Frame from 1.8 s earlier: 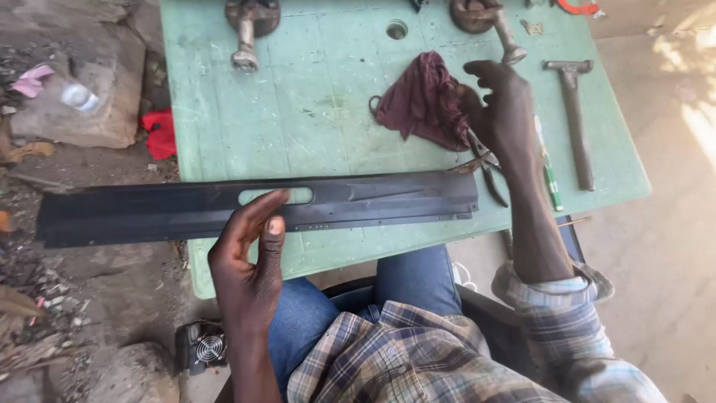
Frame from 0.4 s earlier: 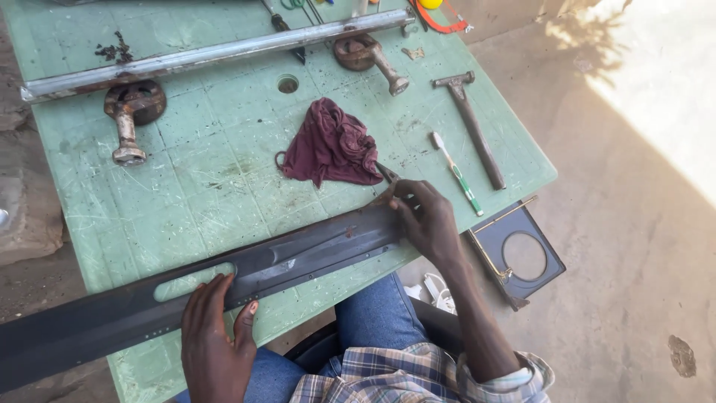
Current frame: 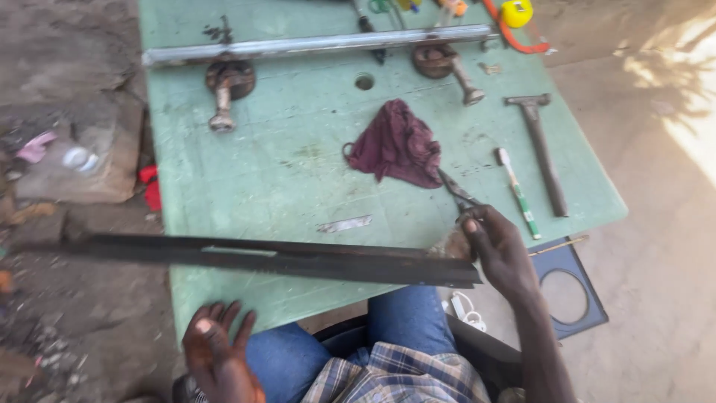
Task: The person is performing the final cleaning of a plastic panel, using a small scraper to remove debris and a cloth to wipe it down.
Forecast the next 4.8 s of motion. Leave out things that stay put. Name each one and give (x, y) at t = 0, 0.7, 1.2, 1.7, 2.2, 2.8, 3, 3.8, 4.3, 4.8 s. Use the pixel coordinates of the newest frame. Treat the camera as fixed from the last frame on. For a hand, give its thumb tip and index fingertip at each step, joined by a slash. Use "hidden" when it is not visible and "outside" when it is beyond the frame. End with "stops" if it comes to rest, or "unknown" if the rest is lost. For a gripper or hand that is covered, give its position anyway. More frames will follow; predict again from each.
long dark gray slotted panel: (252, 260) (197, 196) (210, 203) (225, 225) (188, 233) (210, 217) (215, 223) (216, 221) (219, 224) (223, 227)
small metal scraper blade: (345, 224) (345, 224) (345, 224) (345, 229) (349, 224) (330, 252) (294, 261) (291, 257) (299, 269) (300, 295)
left hand: (203, 324)/(210, 309) (235, 252)/(218, 213) (249, 247)/(223, 215) (251, 259)/(219, 226) (223, 264)/(181, 232) (231, 236)/(198, 207) (230, 240)/(205, 207) (232, 238)/(204, 210) (233, 239)/(205, 210) (235, 239)/(214, 210)
right hand: (465, 222)/(459, 228) (369, 354)/(368, 348) (347, 241)/(352, 226) (357, 238)/(348, 219) (356, 230)/(358, 229) (322, 262)/(317, 249) (284, 272)/(274, 263) (281, 270)/(277, 264) (288, 280)/(283, 278) (297, 298)/(290, 299)

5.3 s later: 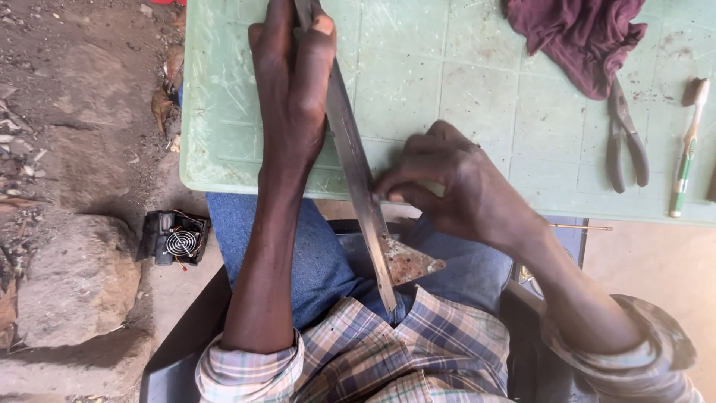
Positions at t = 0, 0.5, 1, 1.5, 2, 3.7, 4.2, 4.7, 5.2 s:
long dark gray slotted panel: (337, 95) (340, 111) (343, 112) (344, 114) hidden hidden (352, 120) (341, 121) (346, 125)
left hand: (324, 30)/(333, 15) (321, 35)/(328, 47) (324, 34)/(314, 61) (317, 39)/(302, 73) unknown
right hand: (379, 187)/(373, 184) (380, 190)/(373, 186) (376, 174)/(371, 177) (381, 180)/(373, 182) (382, 202)/(380, 208) (388, 191)/(378, 195) (398, 178)/(388, 183) (394, 172)/(385, 173) (395, 192)/(385, 194)

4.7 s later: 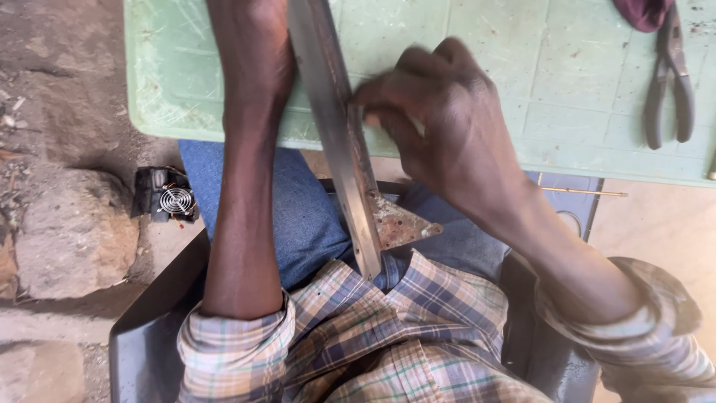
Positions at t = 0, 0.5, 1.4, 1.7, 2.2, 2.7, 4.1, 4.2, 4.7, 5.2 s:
long dark gray slotted panel: (319, 62) (311, 58) outside outside outside outside outside outside outside outside
small metal scraper blade: hidden hidden (510, 199) (442, 171) (424, 124) (422, 130) (411, 117) (411, 118) (410, 122) (407, 124)
left hand: (292, 49)/(286, 62) outside (370, 54)/(381, 3) (394, 86)/(408, 61) (391, 90)/(407, 85) (398, 90)/(400, 96) (404, 98)/(400, 97) (401, 99)/(399, 99) (395, 102)/(396, 98) (389, 99)/(391, 98)
right hand: (370, 118)/(358, 120) (372, 144)/(359, 146) (486, 207)/(508, 182) (431, 184)/(448, 172) (416, 147)/(436, 154) (413, 145)/(429, 155) (413, 138)/(421, 157) (412, 133)/(425, 157) (410, 140)/(426, 160) (401, 138)/(428, 157)

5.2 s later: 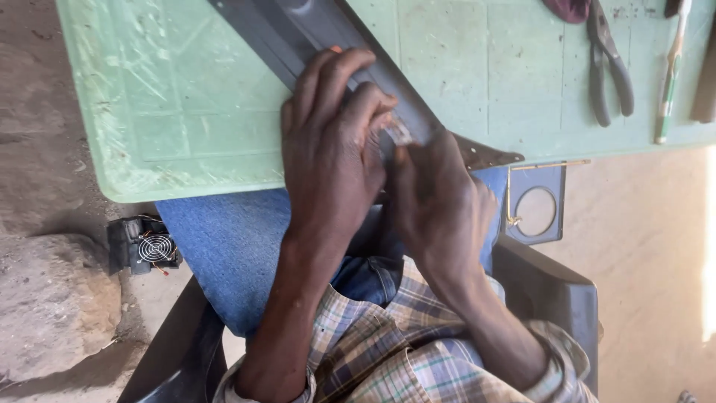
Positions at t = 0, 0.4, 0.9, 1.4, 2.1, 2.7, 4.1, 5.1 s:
long dark gray slotted panel: (296, 28) (300, 32) (306, 39) (302, 35) (297, 26) (307, 20) (304, 31) (307, 35)
small metal scraper blade: (401, 137) (407, 140) (400, 126) (400, 137) (429, 160) (412, 118) (394, 124) (405, 138)
left hand: (382, 117)/(385, 116) (385, 119)/(384, 118) (383, 121)/(386, 120) (383, 123)/(385, 120) (368, 128)/(384, 118) (377, 125)/(390, 117) (388, 116)/(389, 116) (386, 116)/(389, 120)
right hand: (398, 151)/(426, 164) (400, 152)/(423, 171) (402, 142)/(422, 163) (400, 151)/(417, 170) (424, 167)/(437, 189) (413, 140)/(432, 162) (391, 142)/(404, 157) (408, 156)/(420, 159)

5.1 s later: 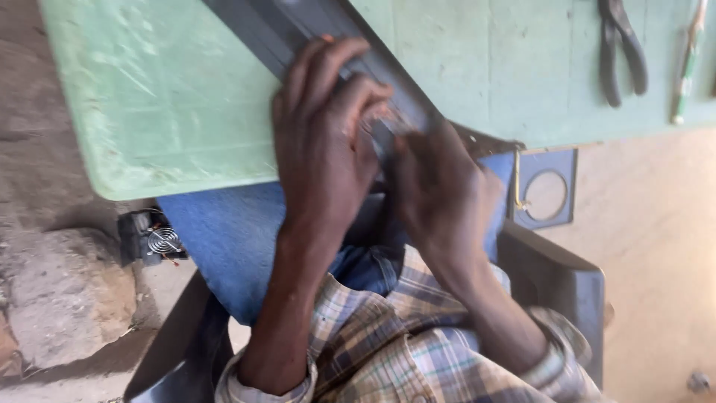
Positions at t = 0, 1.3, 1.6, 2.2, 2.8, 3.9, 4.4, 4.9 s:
long dark gray slotted panel: (291, 22) (272, 6) (279, 16) (275, 8) outside outside (134, 2) (175, 5)
small metal scraper blade: (399, 128) (408, 134) (395, 112) (537, 105) (554, 142) (512, 135) (410, 183) (449, 148)
left hand: (378, 106)/(381, 110) (368, 111)/(379, 109) (374, 112)/(378, 113) (343, 122)/(359, 118) (350, 188)/(353, 159) (288, 177)/(232, 134) (213, 100)/(78, 9) (259, 110)/outside
right hand: (403, 147)/(416, 149) (407, 142)/(425, 161) (396, 128)/(416, 152) (533, 112)/(553, 101) (501, 119)/(545, 173) (464, 146)/(481, 167) (368, 211)/(373, 176) (466, 157)/(451, 186)

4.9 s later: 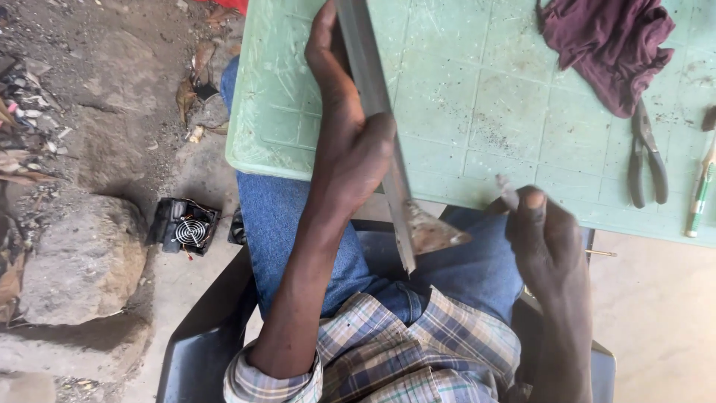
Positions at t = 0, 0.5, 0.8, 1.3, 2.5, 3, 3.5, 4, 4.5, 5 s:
long dark gray slotted panel: (360, 45) (375, 52) (378, 70) (384, 75) (389, 87) (384, 78) (379, 77) (399, 33) outside outside
small metal scraper blade: (509, 195) (442, 143) (454, 140) hidden hidden (427, 96) (422, 80) (408, 52) (423, 31) (425, 130)
left hand: (378, 126)/(326, 9) (387, 118)/(334, 15) (387, 110)/(326, 19) (389, 115)/(354, 32) (387, 124)/(379, 39) (385, 114)/(338, 22) (386, 115)/(336, 21) (392, 128)/outside (393, 120)/outside (391, 126)/outside
right hand: (527, 201)/(500, 230) (413, 152)/(416, 135) (408, 143)/(406, 133) (414, 147)/(412, 143) (416, 159)/(414, 158) (408, 99)/(401, 103) (412, 94)/(403, 101) (429, 61)/(413, 66) (396, 35)/(397, 27) (432, 141)/(424, 126)

